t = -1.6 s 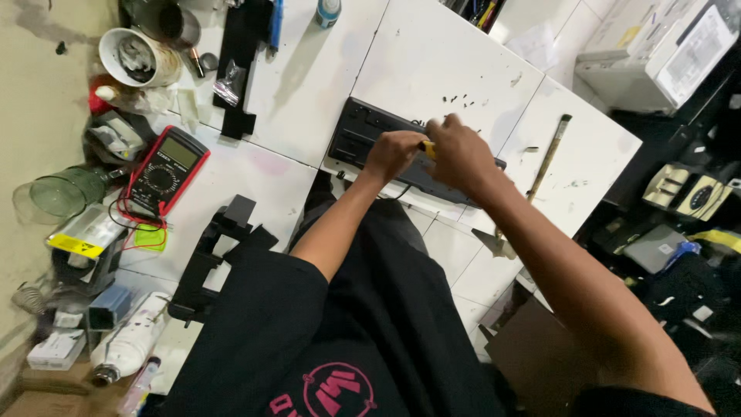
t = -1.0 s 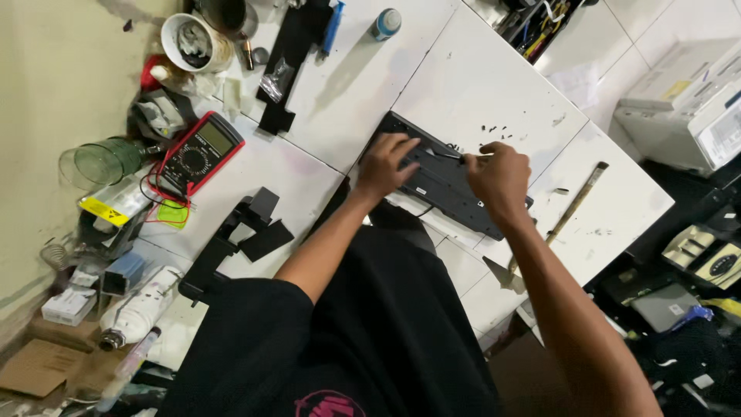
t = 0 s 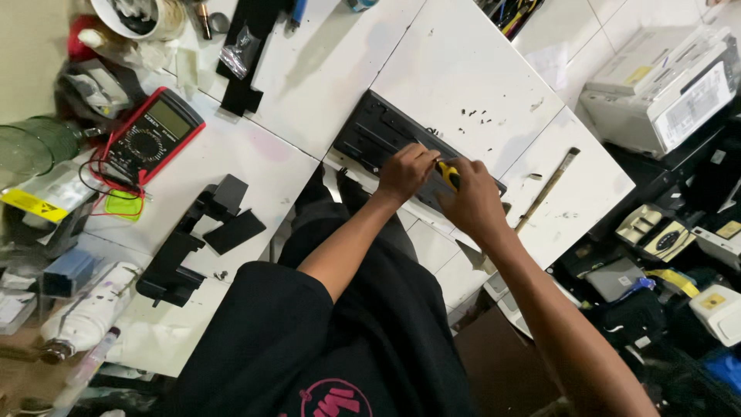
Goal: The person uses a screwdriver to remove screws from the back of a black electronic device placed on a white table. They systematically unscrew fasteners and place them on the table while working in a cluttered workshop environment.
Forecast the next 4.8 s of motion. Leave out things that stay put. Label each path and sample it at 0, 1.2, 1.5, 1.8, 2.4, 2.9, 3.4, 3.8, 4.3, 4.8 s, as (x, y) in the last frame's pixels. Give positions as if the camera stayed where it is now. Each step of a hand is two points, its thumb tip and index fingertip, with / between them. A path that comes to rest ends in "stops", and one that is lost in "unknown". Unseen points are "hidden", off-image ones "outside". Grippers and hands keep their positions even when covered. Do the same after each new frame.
yellow and black screwdriver: (446, 171) (487, 203) (468, 219) (458, 224) (418, 179) (413, 176) (413, 173) (415, 168) (401, 130) (416, 130)
black keyboard: (419, 156) (426, 162) (434, 166) (432, 169) (436, 176) (436, 174) (437, 176) (440, 177) (438, 184) (438, 184)
left hand: (435, 159)/(437, 156) (365, 131)/(347, 93) (368, 133)/(358, 104) (360, 144)/(347, 106) (364, 150)/(377, 117) (367, 151)/(382, 131) (369, 150)/(382, 131) (374, 147)/(382, 125) (393, 130)/(387, 135) (408, 142)/(409, 136)
right hand: (440, 193)/(449, 162) (491, 217)/(495, 211) (473, 232)/(474, 227) (460, 235)/(464, 231) (416, 192)/(421, 177) (412, 190)/(418, 175) (417, 183)/(421, 172) (414, 175)/(414, 173) (404, 145)/(401, 130) (414, 145)/(425, 129)

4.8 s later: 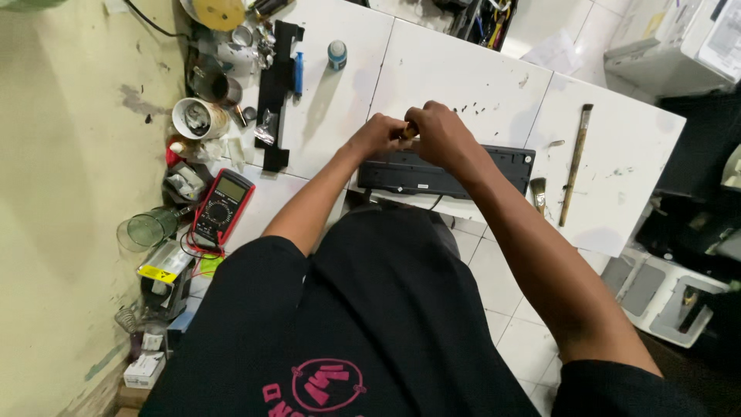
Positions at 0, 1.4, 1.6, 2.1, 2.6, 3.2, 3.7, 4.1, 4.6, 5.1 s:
yellow and black screwdriver: (409, 131) hidden hidden (403, 136) (404, 141) (394, 135) (387, 146) (396, 149) (402, 151) (410, 150)
left hand: (410, 145)/(408, 140) (407, 156)/(402, 140) (411, 146)/(410, 140) (406, 150)/(414, 136) (401, 146)/(407, 144) (405, 144)/(403, 140) (392, 151)/(393, 148) (397, 153)/(402, 149) (408, 149)/(414, 143) (413, 154)/(412, 148)
right hand: (408, 141)/(412, 125) (398, 153)/(405, 162) (394, 150)/(413, 134) (412, 136)/(424, 136) (406, 134)/(421, 146) (399, 144)/(404, 141) (391, 148)/(394, 147) (395, 147)/(413, 152) (404, 148)/(413, 155) (415, 144)/(430, 157)

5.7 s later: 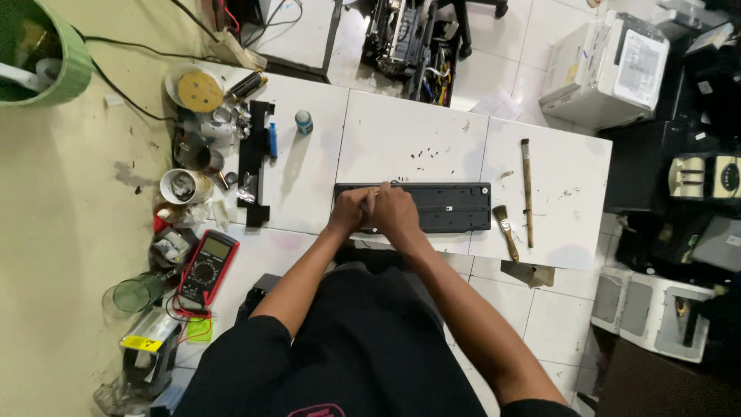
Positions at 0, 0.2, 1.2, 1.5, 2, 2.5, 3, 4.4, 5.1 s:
yellow and black screwdriver: (369, 200) (370, 194) (363, 182) (376, 180) (364, 185) (377, 197) (368, 205) (368, 204) (368, 199)
left hand: (370, 199)/(376, 200) (378, 198)/(380, 192) (367, 190)/(371, 187) (371, 185)/(380, 181) (365, 192)/(373, 185) (344, 198)/(337, 189) (344, 198)/(337, 192) (344, 195)/(345, 187) (345, 196)/(348, 190)
right hand: (368, 193)/(382, 201) (374, 194)/(380, 195) (369, 184)/(369, 183) (368, 183)/(383, 180) (362, 190)/(373, 179) (378, 204)/(381, 194) (373, 211)/(372, 203) (373, 208)/(373, 201) (373, 201)/(373, 196)

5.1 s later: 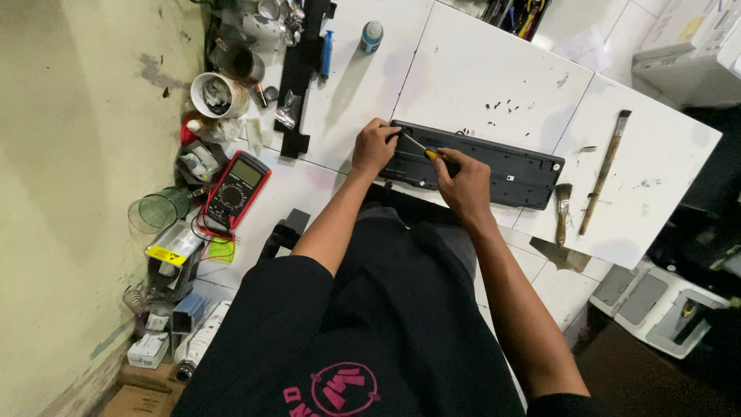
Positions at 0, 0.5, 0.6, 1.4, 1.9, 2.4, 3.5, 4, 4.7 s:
yellow and black screwdriver: (430, 153) (429, 151) (430, 151) (436, 150) (452, 159) (459, 168) (435, 161) (435, 159) (437, 151)
right hand: (436, 157)/(436, 150) (437, 158)/(437, 149) (436, 157)/(436, 149) (446, 156)/(444, 146) (460, 166)/(460, 157) (465, 177)/(466, 167) (441, 169)/(441, 158) (442, 167)/(441, 156) (444, 157)/(442, 148)

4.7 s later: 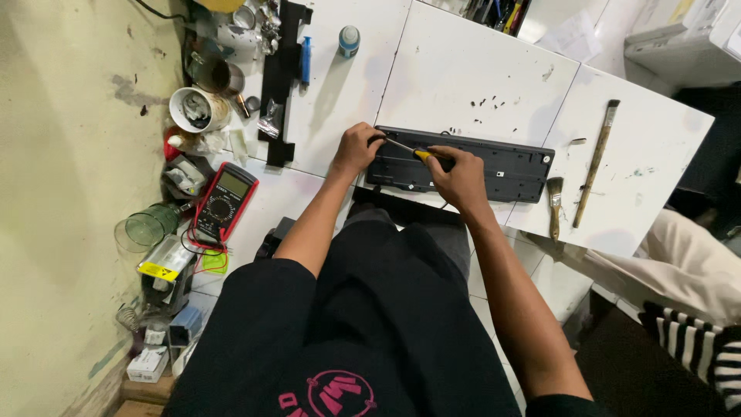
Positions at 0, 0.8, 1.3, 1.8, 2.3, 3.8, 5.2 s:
yellow and black screwdriver: (420, 153) (424, 158) (424, 158) (420, 156) (423, 154) (420, 157) (398, 133)
right hand: (428, 159)/(426, 149) (434, 164)/(431, 153) (433, 164)/(430, 153) (428, 161)/(426, 151) (433, 161)/(430, 150) (429, 163)/(425, 153) (406, 130)/(412, 129)

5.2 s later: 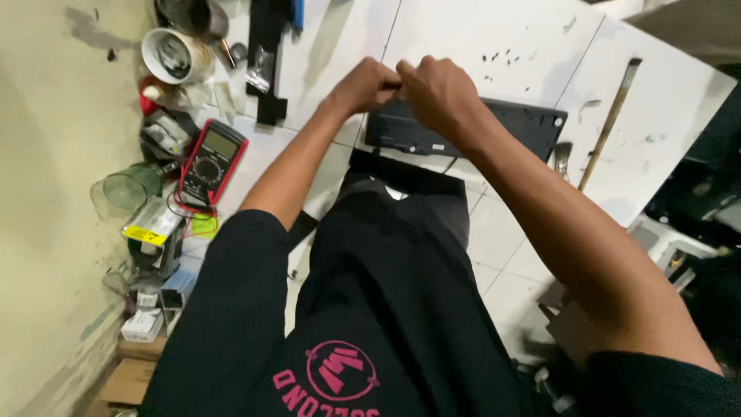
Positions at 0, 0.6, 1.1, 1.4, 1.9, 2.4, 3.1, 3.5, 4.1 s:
yellow and black screwdriver: (401, 88) (392, 87) (390, 89) (393, 94) (400, 102) (412, 140) (400, 99) (413, 75) (462, 113)
left hand: (398, 92)/(384, 102) (391, 93)/(383, 95) (397, 97)/(396, 97) (391, 91)/(386, 93) (403, 115)/(407, 106) (381, 142)/(363, 123) (402, 99)/(402, 95) (382, 90)/(385, 69) (386, 87)/(378, 75)
right hand: (410, 85)/(417, 83) (391, 92)/(405, 73) (406, 93)/(409, 87) (390, 96)/(393, 83) (424, 105)/(410, 80) (421, 156)/(432, 143) (409, 98)/(420, 106) (418, 88)/(409, 74) (474, 126)/(480, 109)

